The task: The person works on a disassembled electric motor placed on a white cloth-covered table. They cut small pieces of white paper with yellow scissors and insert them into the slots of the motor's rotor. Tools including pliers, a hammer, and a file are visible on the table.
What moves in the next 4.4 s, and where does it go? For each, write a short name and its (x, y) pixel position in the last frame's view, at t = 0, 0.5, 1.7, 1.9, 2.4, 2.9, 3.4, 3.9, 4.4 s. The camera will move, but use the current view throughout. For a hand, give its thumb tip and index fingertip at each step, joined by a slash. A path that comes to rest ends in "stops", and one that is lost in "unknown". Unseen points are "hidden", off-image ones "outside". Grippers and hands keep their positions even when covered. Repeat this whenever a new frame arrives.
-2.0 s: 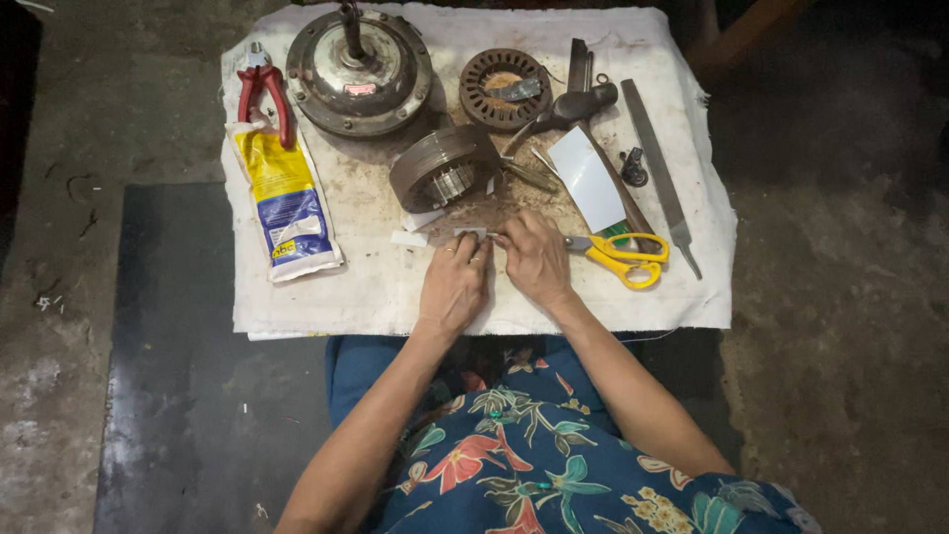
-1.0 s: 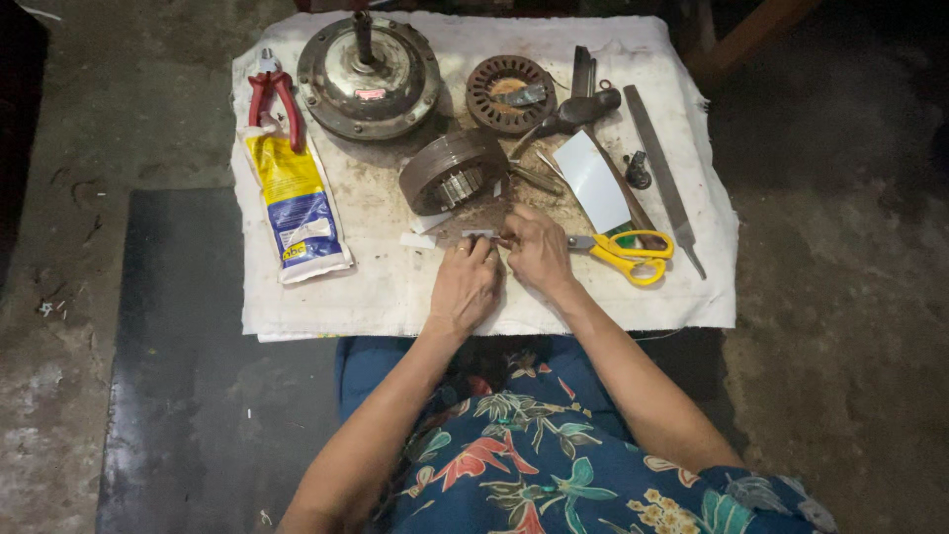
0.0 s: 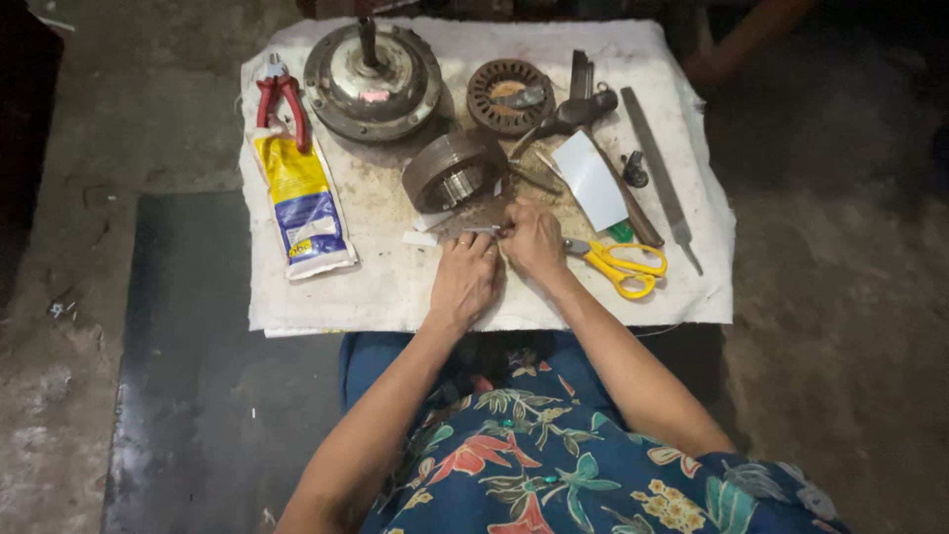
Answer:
left hand: (501, 265)/(494, 257) (495, 266)/(488, 245) (475, 258)/(454, 193) (475, 254)/(456, 194) (456, 251)/(450, 210) (476, 240)/(473, 229) (484, 229)/(486, 228) (488, 233)/(487, 232) (494, 234)/(487, 236)

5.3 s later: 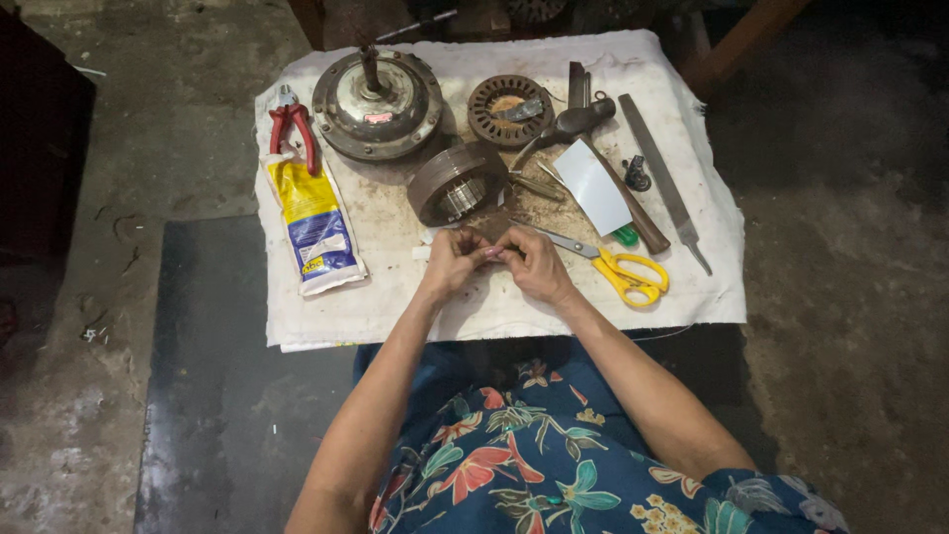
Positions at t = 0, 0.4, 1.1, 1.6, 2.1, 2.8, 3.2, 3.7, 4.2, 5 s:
small folded white paper piece: (494, 254) (501, 253) (507, 257) (511, 260) (510, 241) (504, 251) (499, 254) (499, 254) (491, 251) (501, 249)
left hand: (496, 249)/(491, 253) (495, 248)/(488, 254) (495, 253)/(485, 248) (496, 255)/(487, 231) (500, 240)/(502, 238) (498, 244)/(497, 235) (493, 246)/(499, 240) (500, 243)/(502, 238) (493, 234)/(494, 242) (502, 246)/(495, 243)
right hand: (501, 254)/(503, 250) (497, 257)/(499, 248) (495, 257)/(504, 257) (498, 243)/(500, 246) (512, 225)/(514, 231) (517, 239)/(519, 240) (519, 244)/(515, 240) (521, 243)/(513, 243) (506, 249)/(508, 242) (509, 260)/(516, 255)

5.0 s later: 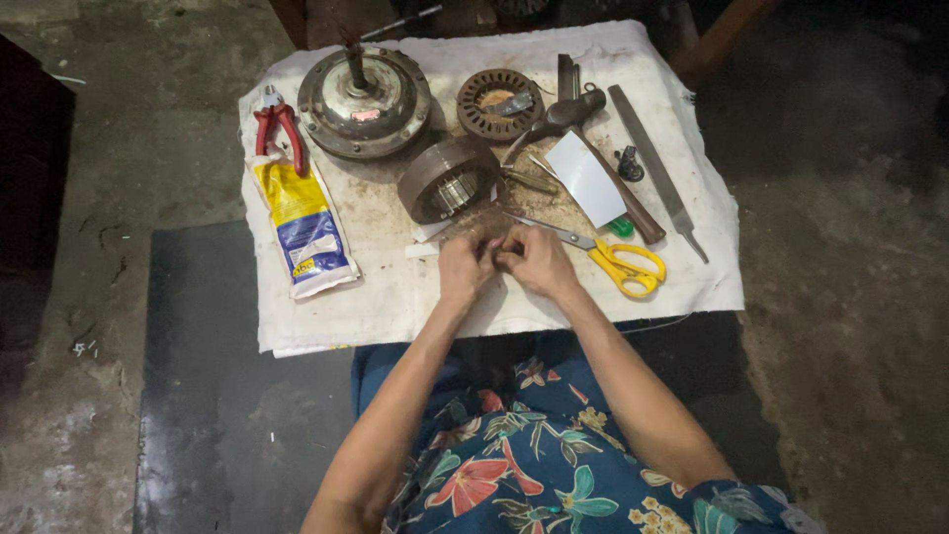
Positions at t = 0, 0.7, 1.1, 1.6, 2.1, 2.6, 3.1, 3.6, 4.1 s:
left hand: (494, 243)/(487, 240) (514, 272)/(508, 252) (492, 276)/(489, 255) (503, 280)/(503, 254) (502, 284)/(502, 256) (509, 274)/(503, 260) stops
right hand: (502, 257)/(509, 251) (524, 225)/(527, 217) (533, 244)/(522, 233) (527, 247)/(519, 240) (522, 248)/(518, 249) (522, 249)/(517, 245) (510, 252)/(510, 237) stops

